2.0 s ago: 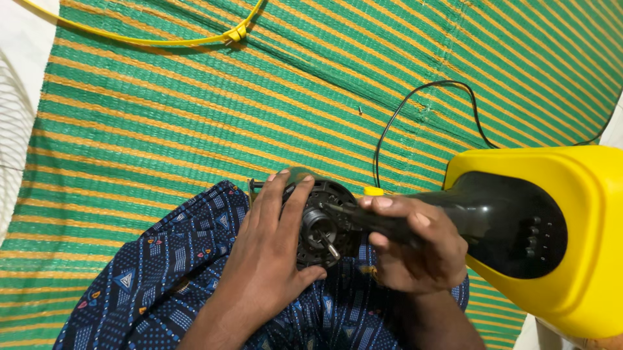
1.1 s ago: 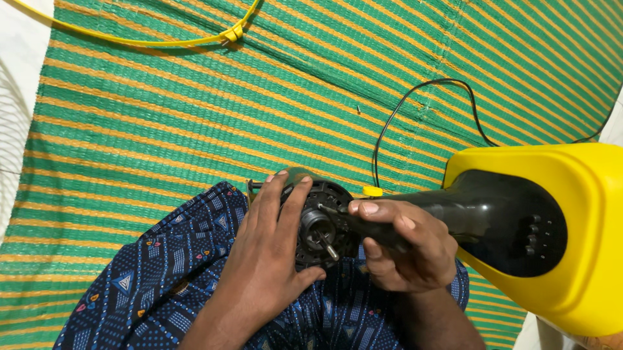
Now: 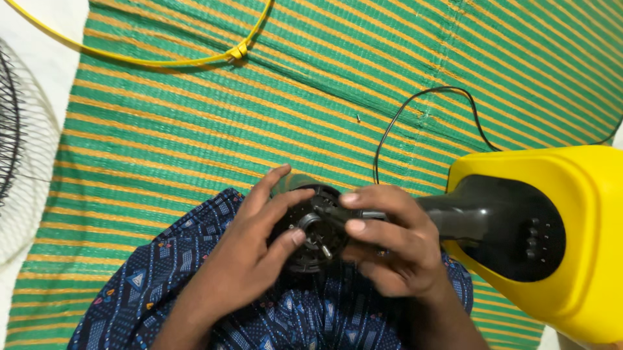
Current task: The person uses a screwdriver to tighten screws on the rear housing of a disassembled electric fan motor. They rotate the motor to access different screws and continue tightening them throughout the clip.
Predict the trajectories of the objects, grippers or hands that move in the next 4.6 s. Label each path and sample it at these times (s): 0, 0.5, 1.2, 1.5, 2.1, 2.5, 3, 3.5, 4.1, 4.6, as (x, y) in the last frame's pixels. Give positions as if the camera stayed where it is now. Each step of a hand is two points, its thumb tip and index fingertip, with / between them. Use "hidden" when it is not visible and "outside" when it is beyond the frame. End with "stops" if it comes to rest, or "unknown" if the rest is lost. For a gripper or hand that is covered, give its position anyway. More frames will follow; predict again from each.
black and yellow table fan body with motor: (313, 227) (305, 238) (302, 235) (301, 236) (301, 233) (303, 233) (305, 233) (307, 239) (305, 209) (311, 195)
black-handled screwdriver: (349, 215) (338, 221) (333, 229) (318, 234) (327, 241) (336, 239) (340, 239) (347, 237) (437, 197) (373, 177)
left hand: (302, 236)/(308, 192) (294, 219)/(313, 200) (294, 217)/(310, 202) (291, 215)/(308, 199) (290, 213)/(308, 193) (292, 212)/(310, 192) (294, 213)/(313, 193) (304, 227)/(327, 196) (265, 262)/(255, 148) (301, 249)/(290, 171)
right hand: (347, 250)/(355, 223) (349, 238)/(338, 232) (321, 253)/(345, 223) (328, 260)/(333, 245) (322, 288)/(328, 263) (336, 260)/(358, 239) (351, 240)/(356, 231) (340, 246)/(337, 246) (433, 200)/(447, 160) (357, 178)/(350, 162)

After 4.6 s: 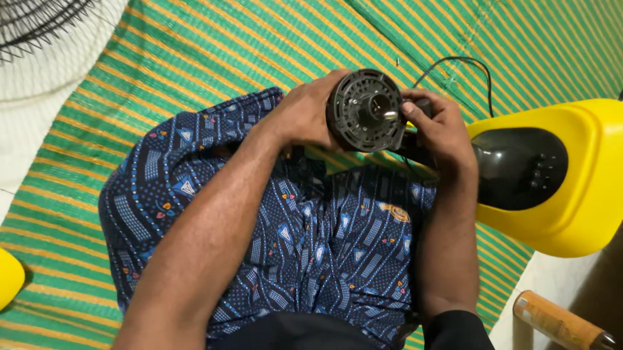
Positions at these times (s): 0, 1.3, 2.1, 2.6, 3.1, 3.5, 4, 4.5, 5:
black and yellow table fan body with motor: (365, 111) (361, 135) (383, 148) (367, 156) (362, 167) (353, 153) (350, 150) (358, 148) (379, 154)
black-handled screwdriver: (419, 111) hidden hidden hidden hidden hidden hidden (535, 218) (517, 150)
left hand: (348, 150)/(358, 78) (357, 174)/(378, 99) (416, 153)/(434, 129) (432, 147)/(437, 150) (411, 153)/(426, 143) (433, 150)/(449, 112) (322, 106)/(344, 116) (320, 101)/(338, 98) (315, 101)/(349, 100)
right hand: (406, 107)/(401, 97) (355, 144)/(341, 140) (367, 134)/(345, 116) (360, 134)/(342, 117) (365, 135)/(352, 118) (362, 135)/(349, 121) (360, 140)/(349, 130) (580, 239)/(570, 221) (547, 159)/(553, 142)

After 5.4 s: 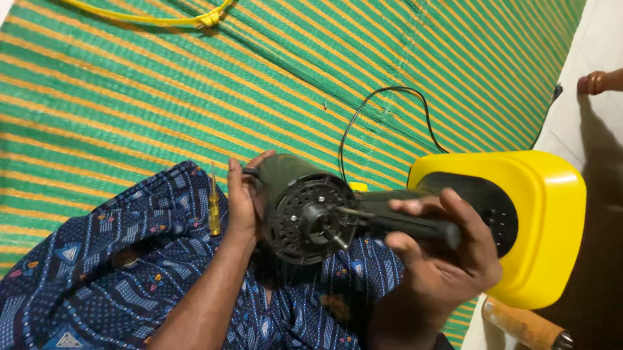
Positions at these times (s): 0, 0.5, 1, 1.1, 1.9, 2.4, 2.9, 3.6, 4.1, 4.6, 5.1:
black and yellow table fan body with motor: (302, 209) (302, 217) (305, 213) (306, 213) (314, 210) (319, 212) (321, 212) (328, 209) (328, 204) (325, 203) (317, 183)
black-handled screwdriver: (404, 225) (389, 224) (382, 226) (382, 227) (381, 239) (386, 244) (385, 243) (409, 209) (426, 193) (489, 231) (448, 216)
left hand: (229, 160)/(273, 154) (229, 162)/(275, 156) (230, 163)/(273, 156) (231, 163)/(274, 156) (239, 164)/(279, 156) (242, 165)/(283, 158) (245, 165)/(285, 157) (250, 164)/(288, 160) (247, 165)/(288, 160) (264, 163)/(285, 159) (265, 153)/(287, 149)
right hand: (393, 238)/(445, 199) (376, 237)/(437, 211) (366, 239)/(425, 216) (365, 245)/(425, 221) (376, 259)/(426, 253) (385, 283)/(425, 271) (381, 285)/(426, 267) (416, 218)/(469, 208) (412, 177)/(468, 168) (502, 231)/(567, 207) (393, 213)/(392, 175)

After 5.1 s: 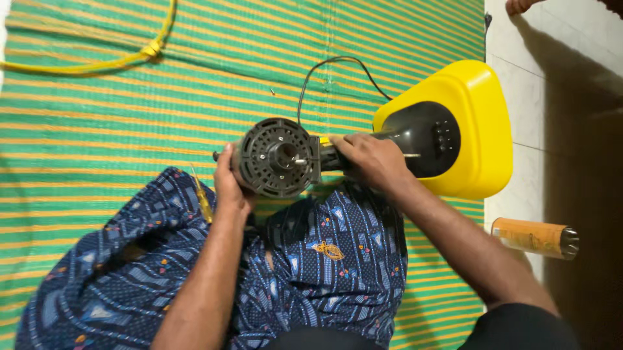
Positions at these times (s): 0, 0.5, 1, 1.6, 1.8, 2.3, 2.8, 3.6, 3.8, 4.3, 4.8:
black and yellow table fan body with motor: (275, 157) (257, 107) (220, 6) (156, 40) (134, 61) (149, 59) (151, 53) (103, 78) (154, 94) (188, 109) (170, 106)
black-handled screwdriver: (389, 154) hidden hidden hidden hidden hidden (304, 57) hidden hidden hidden (246, 124)
left hand: (226, 145)/(245, 139) (150, 75)/(197, 65) outside outside outside outside outside unknown
right hand: (346, 166)/(333, 133) (354, 173)/(350, 123) (247, 166)/(268, 120) (224, 173)/(246, 111) (229, 174)/(243, 112) (331, 65)/(314, 5) (277, 21)/outside (227, 158)/(222, 122) (229, 159)/(222, 119) (230, 162)/(210, 108) (228, 157)/(205, 97)

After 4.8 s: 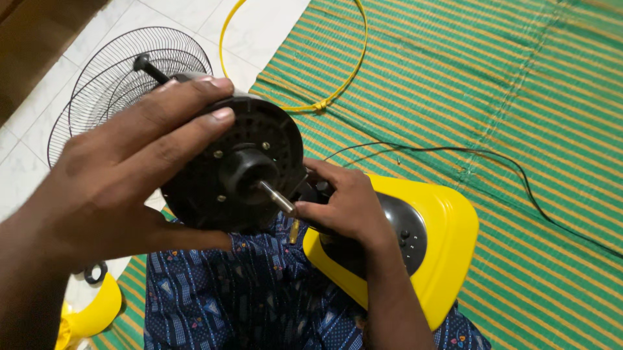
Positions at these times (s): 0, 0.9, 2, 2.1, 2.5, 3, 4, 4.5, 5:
black and yellow table fan body with motor: (234, 163) (223, 162) (224, 167) (227, 162) (224, 162) (216, 160) (234, 146) (241, 146) (233, 138)
black-handled screwdriver: (323, 189) (318, 189) (317, 191) (317, 191) (317, 188) (316, 193) (312, 204) (306, 208) (411, 194)
left hand: (226, 241)/(231, 116) (220, 232)/(217, 120) (232, 232)/(220, 128) (231, 231)/(219, 125) (230, 230)/(216, 123) (216, 229)/(223, 149) (101, 133)/(94, 85) (208, 189)/(264, 147) (216, 182)/(250, 153)
right hand: (296, 211)/(299, 162) (287, 216)/(295, 161) (285, 217)/(294, 161) (285, 218)/(295, 164) (279, 212)/(290, 159) (276, 207)/(283, 168) (276, 213)/(306, 145) (272, 218)/(298, 147) (496, 191)/(438, 183)

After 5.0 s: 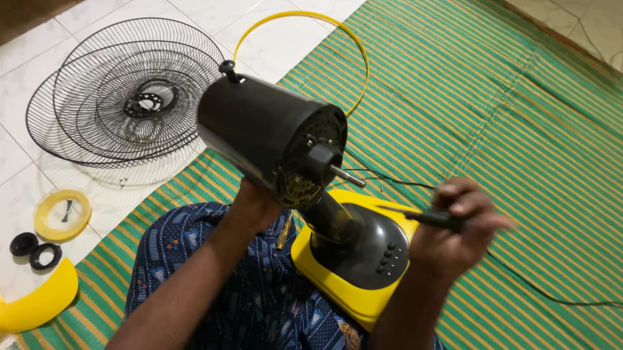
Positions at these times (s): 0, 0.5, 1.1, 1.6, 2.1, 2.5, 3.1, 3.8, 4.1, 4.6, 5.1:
black and yellow table fan body with motor: (273, 141) (277, 142) (279, 146) (280, 146) (287, 142) (277, 139) (277, 138) (275, 136) (273, 133) (274, 133) (279, 137)
black-handled screwdriver: (433, 219) (398, 262) (381, 236) (379, 229) (360, 219) (338, 213) (340, 210) (337, 217) (339, 213) (344, 213) (358, 223)
left hand: (249, 178)/(282, 157) (272, 168)/(292, 157) (273, 168)/(297, 162) (278, 171)/(298, 165) (301, 176)/(308, 167) (275, 172)/(297, 149) (274, 169)/(298, 150) (276, 166)/(298, 149) (267, 170)/(298, 150) (262, 177)/(298, 152) (280, 165)/(299, 155)
right hand: (504, 225)/(455, 213) (377, 266)/(407, 248) (369, 238)/(385, 227) (372, 230)/(385, 217) (361, 238)/(377, 224) (337, 240)/(345, 212) (338, 237)/(343, 192) (329, 229)/(338, 206) (340, 227)/(345, 205) (360, 218)/(349, 209) (359, 203)/(358, 238)

